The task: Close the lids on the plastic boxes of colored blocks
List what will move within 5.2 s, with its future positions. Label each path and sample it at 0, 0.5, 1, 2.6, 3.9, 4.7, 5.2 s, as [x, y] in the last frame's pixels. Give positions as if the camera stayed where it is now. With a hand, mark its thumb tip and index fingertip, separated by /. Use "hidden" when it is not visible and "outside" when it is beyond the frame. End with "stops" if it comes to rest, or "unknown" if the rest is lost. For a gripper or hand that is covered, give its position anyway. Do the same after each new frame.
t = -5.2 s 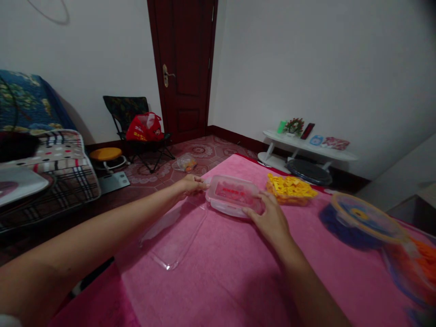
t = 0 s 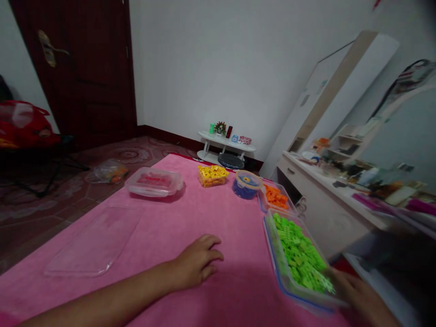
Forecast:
clear box of green blocks: hidden hidden [210, 234] [226, 244] [228, 244] [225, 245] [229, 246]
long blue-rimmed lid with writing: [290, 286] [290, 286] [290, 286] [228, 229] [219, 230] [220, 229] [224, 229]
left hand: [216, 272]/[224, 262] [219, 268]/[227, 251] [176, 202]/[184, 197] [184, 207]/[194, 209] [192, 212]/[191, 203] [196, 219]/[196, 204] [210, 243]/[210, 212]

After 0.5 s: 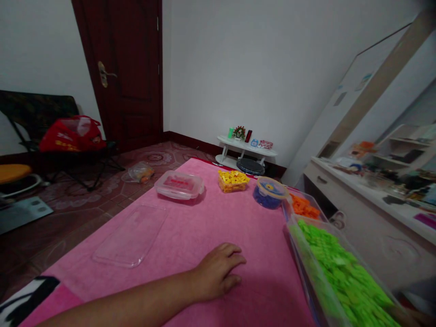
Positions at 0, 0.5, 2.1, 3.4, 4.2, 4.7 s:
clear box of green blocks: hidden [229, 242] [247, 256] [249, 256] [246, 257] [250, 258]
long blue-rimmed lid with writing: [330, 323] [330, 323] [251, 240] [242, 240] [243, 240] [248, 241]
left hand: [241, 282]/[250, 265] [199, 207]/[205, 202] [206, 212]/[215, 214] [213, 218]/[212, 208] [217, 225]/[217, 210] [231, 253]/[231, 220]

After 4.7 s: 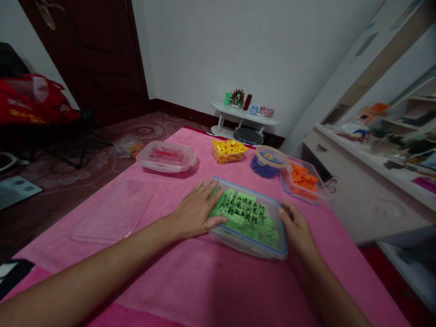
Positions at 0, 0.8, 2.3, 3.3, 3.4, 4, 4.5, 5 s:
clear box of green blocks: [245, 224] [243, 222] [205, 217] [210, 226] [212, 229] [235, 237] [232, 237] [235, 235]
long blue-rimmed lid with writing: [245, 213] [243, 212] [205, 209] [210, 217] [213, 219] [235, 225] stops
left hand: [226, 224]/[227, 192] [226, 242]/[232, 201] [173, 204]/[172, 185] [196, 251]/[205, 211] [193, 242]/[196, 207] [207, 219]/[206, 196] [208, 215]/[205, 212] [207, 216]/[205, 216]
right hand: [279, 208]/[277, 202] [274, 213]/[280, 205] [244, 226]/[247, 208] [206, 195]/[212, 187] [215, 196]/[222, 190] [256, 229]/[257, 237] [262, 218]/[255, 226] [262, 216]/[261, 229]

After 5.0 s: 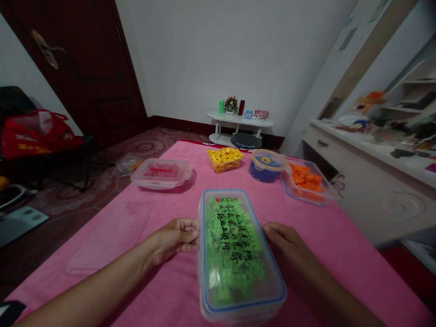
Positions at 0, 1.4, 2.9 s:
clear box of green blocks: [235, 253] [232, 254] [203, 228]
long blue-rimmed lid with writing: [235, 241] [232, 241] [201, 219]
left hand: [202, 234]/[202, 233] [200, 243]/[196, 205] [198, 262]/[225, 238]
right hand: [262, 228]/[263, 242] [263, 236]/[263, 251] unknown

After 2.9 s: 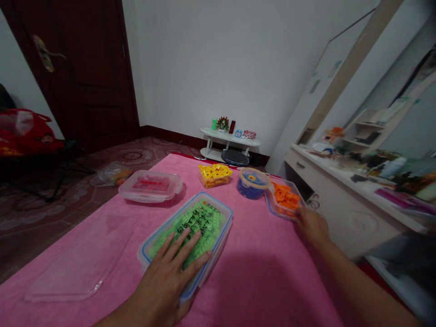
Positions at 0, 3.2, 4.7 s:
clear box of green blocks: [191, 243] [179, 232] [179, 232]
long blue-rimmed lid with writing: [189, 234] [179, 224] [179, 224]
clear box of orange blocks: hidden [286, 290] [273, 280]
wide blue-rimmed lid with writing: hidden [285, 275] [274, 270]
left hand: [183, 282]/[211, 254] [231, 260]/[238, 252] [239, 263]/[233, 265]

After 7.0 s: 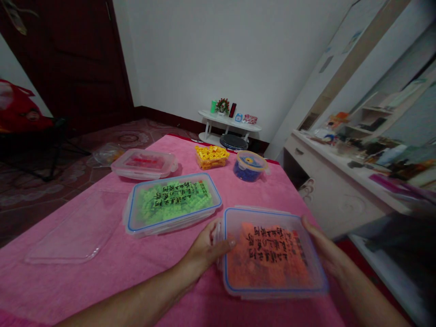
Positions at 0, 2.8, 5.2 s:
clear box of orange blocks: [270, 257] [274, 180] [281, 188]
wide blue-rimmed lid with writing: [271, 249] [276, 172] [284, 180]
plain transparent lid: [78, 226] [78, 226] [75, 238]
left hand: [237, 242]/[237, 223] [248, 263]/[253, 260] [78, 231]/[66, 221]
right hand: [300, 219]/[279, 228] [271, 181]/[272, 174] [251, 220]/[250, 200]

